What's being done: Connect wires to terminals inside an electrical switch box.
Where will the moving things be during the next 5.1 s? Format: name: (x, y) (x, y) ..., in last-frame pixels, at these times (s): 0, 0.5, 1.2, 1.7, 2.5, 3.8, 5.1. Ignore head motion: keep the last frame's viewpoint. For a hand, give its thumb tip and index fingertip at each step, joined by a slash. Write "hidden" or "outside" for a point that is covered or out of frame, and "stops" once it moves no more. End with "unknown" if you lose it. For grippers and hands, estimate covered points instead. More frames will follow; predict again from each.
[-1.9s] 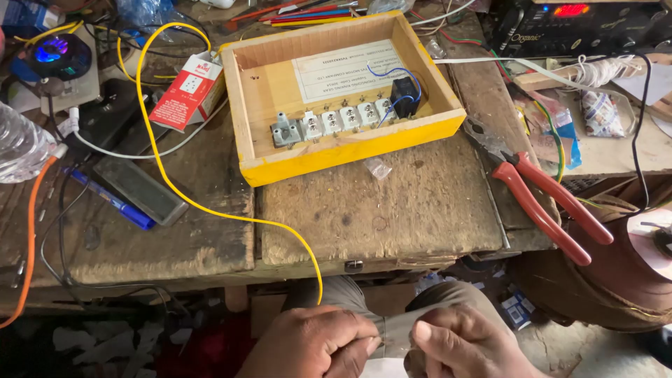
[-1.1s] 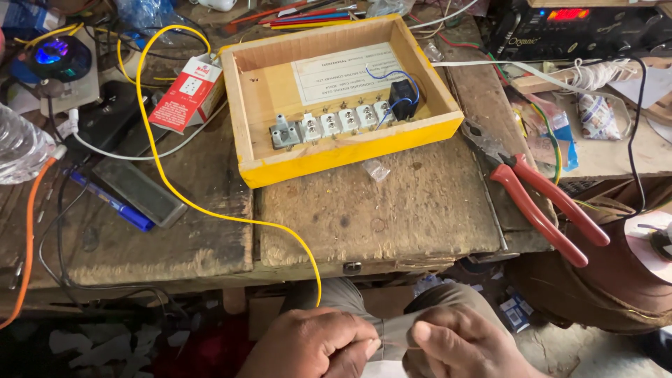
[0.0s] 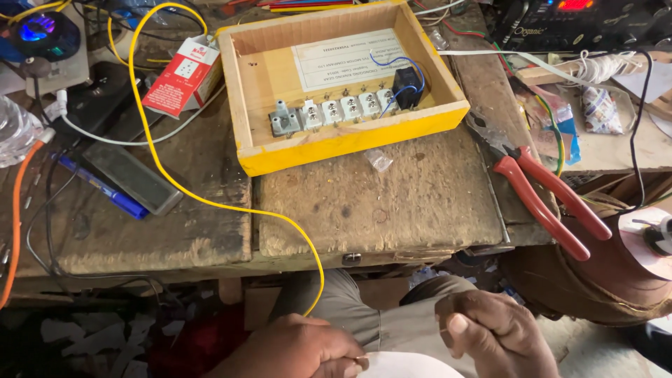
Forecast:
yellow electrical wire: (213, 204) (213, 193) (216, 194) (217, 183) (216, 188) (216, 196) (218, 201)
left hand: (357, 374)/(358, 364) (345, 337)/(350, 328) (346, 348)/(355, 339) (333, 348)/(345, 322) (347, 339)/(348, 332) (353, 340)/(350, 336) (368, 358)/(361, 359)
right hand: (452, 318)/(455, 339) (487, 341)/(466, 338) (440, 344)/(455, 317) (458, 306)/(465, 356) (434, 348)/(447, 324) (406, 331)/(427, 327) (428, 330)/(424, 335)

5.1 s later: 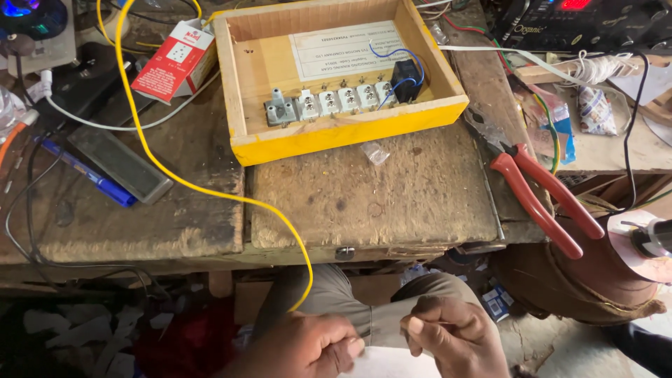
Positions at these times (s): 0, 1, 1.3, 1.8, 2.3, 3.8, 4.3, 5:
yellow electrical wire: (208, 192) (204, 195) (204, 186) (206, 188) (202, 187) (206, 186) (214, 176) (210, 178)
left hand: (357, 352)/(350, 353) (371, 359)/(361, 361) (367, 346)/(363, 336) (373, 351)/(373, 339) (358, 342)/(362, 334) (365, 343)/(365, 332) (364, 340)/(357, 331) (363, 345)/(358, 335)
right hand: (417, 325)/(413, 330) (388, 349)/(382, 339) (388, 344)/(397, 365) (390, 344)/(397, 357) (387, 336)/(388, 327) (386, 334)/(399, 334) (406, 327)/(408, 357) (380, 343)/(396, 337)

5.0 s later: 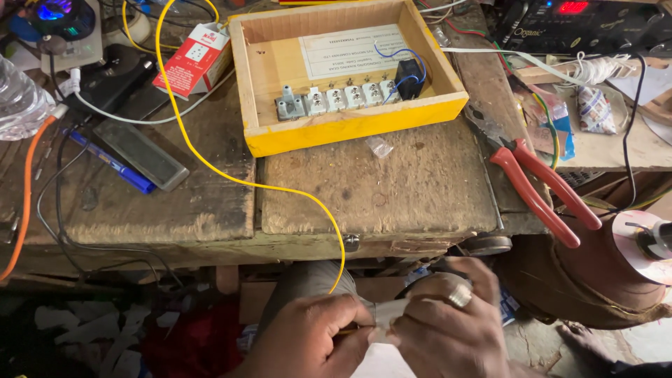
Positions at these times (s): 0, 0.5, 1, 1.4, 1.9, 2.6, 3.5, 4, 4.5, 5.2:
yellow electrical wire: (223, 174) (224, 174) (222, 180) (218, 173) (216, 181) (196, 198) (183, 192) stops
left hand: (365, 338)/(361, 328) (362, 329)/(358, 322) (365, 339)/(363, 330) (354, 343)/(346, 339) (354, 348)/(356, 344) (367, 348)/(367, 340) (379, 329)/(380, 312) (374, 328)/(379, 325) (379, 350)/(386, 333) (380, 341)/(379, 337)
right hand: (381, 334)/(396, 327) (386, 345)/(407, 307) (397, 330)/(408, 327) (402, 328)/(403, 345) (401, 332)/(400, 346) (400, 330)/(401, 348) (408, 332)/(427, 362) (408, 329)/(422, 316) (407, 341)/(416, 343) (390, 339)/(400, 328)

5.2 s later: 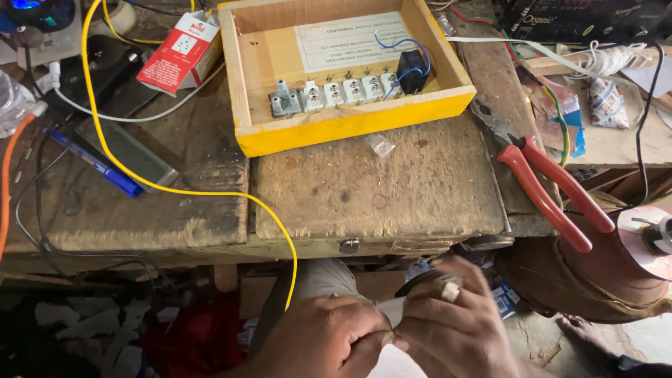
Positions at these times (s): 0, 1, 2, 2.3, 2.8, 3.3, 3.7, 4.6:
yellow electrical wire: (174, 191) (180, 202) (179, 206) (182, 204) (182, 206) (181, 206) (178, 204) (180, 198)
left hand: (379, 341)/(378, 336) (394, 357)/(395, 349) (399, 361)/(394, 360) (396, 364)/(392, 356) (393, 351)/(391, 352) (395, 361)/(386, 359) (392, 357)/(392, 354) (392, 351)/(385, 347)
right hand: (389, 340)/(400, 329) (400, 358)/(412, 343) (411, 374)/(413, 353) (401, 360)/(417, 337) (429, 370)/(421, 321) (413, 352)/(430, 341) (412, 369)/(415, 333) (436, 375)/(420, 330)

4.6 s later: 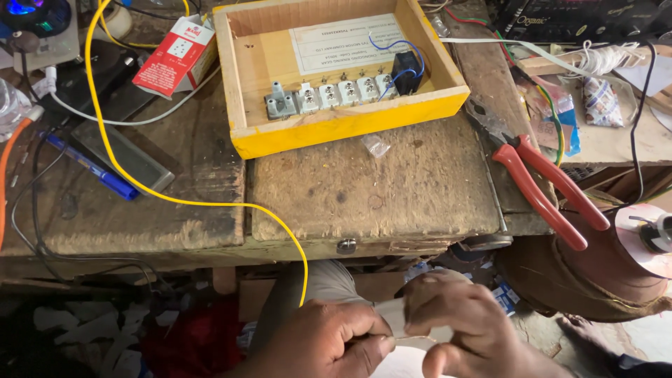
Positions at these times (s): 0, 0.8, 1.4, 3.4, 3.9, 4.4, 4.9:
yellow electrical wire: (176, 201) (170, 191) (164, 189) (169, 189) (182, 192) (186, 195) (187, 197)
left hand: (388, 349)/(381, 347) (395, 350)/(394, 337) (390, 333)/(388, 328) (399, 348)/(392, 339) (396, 343)/(390, 335) (397, 348)/(397, 343) (402, 347)/(396, 342)
right hand: (432, 371)/(416, 328) (445, 361)/(452, 344) (489, 372)/(490, 287) (417, 349)/(428, 329) (431, 334)/(428, 344) (401, 355)/(422, 334) (431, 349)/(437, 326)

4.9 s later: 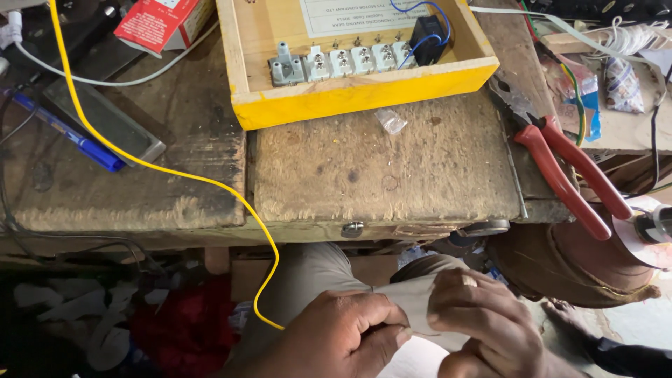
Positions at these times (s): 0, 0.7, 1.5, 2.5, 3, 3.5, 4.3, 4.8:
yellow electrical wire: (170, 172) (167, 172) (167, 167) (152, 171) (144, 156) (160, 159) (128, 142) outside
left hand: (404, 339)/(397, 333) (403, 349)/(400, 329) (397, 348)/(407, 338) (352, 345)/(351, 340) (344, 327)/(355, 307) (360, 316)/(357, 306) (303, 300)/(328, 283) (198, 172)/(226, 131)
right hand: (437, 345)/(443, 319) (432, 341)/(446, 342) (421, 352)/(436, 334) (461, 334)/(474, 335) (458, 298)/(472, 342) (537, 330)/(504, 307) (488, 310)/(495, 311) (387, 150)/(392, 153)

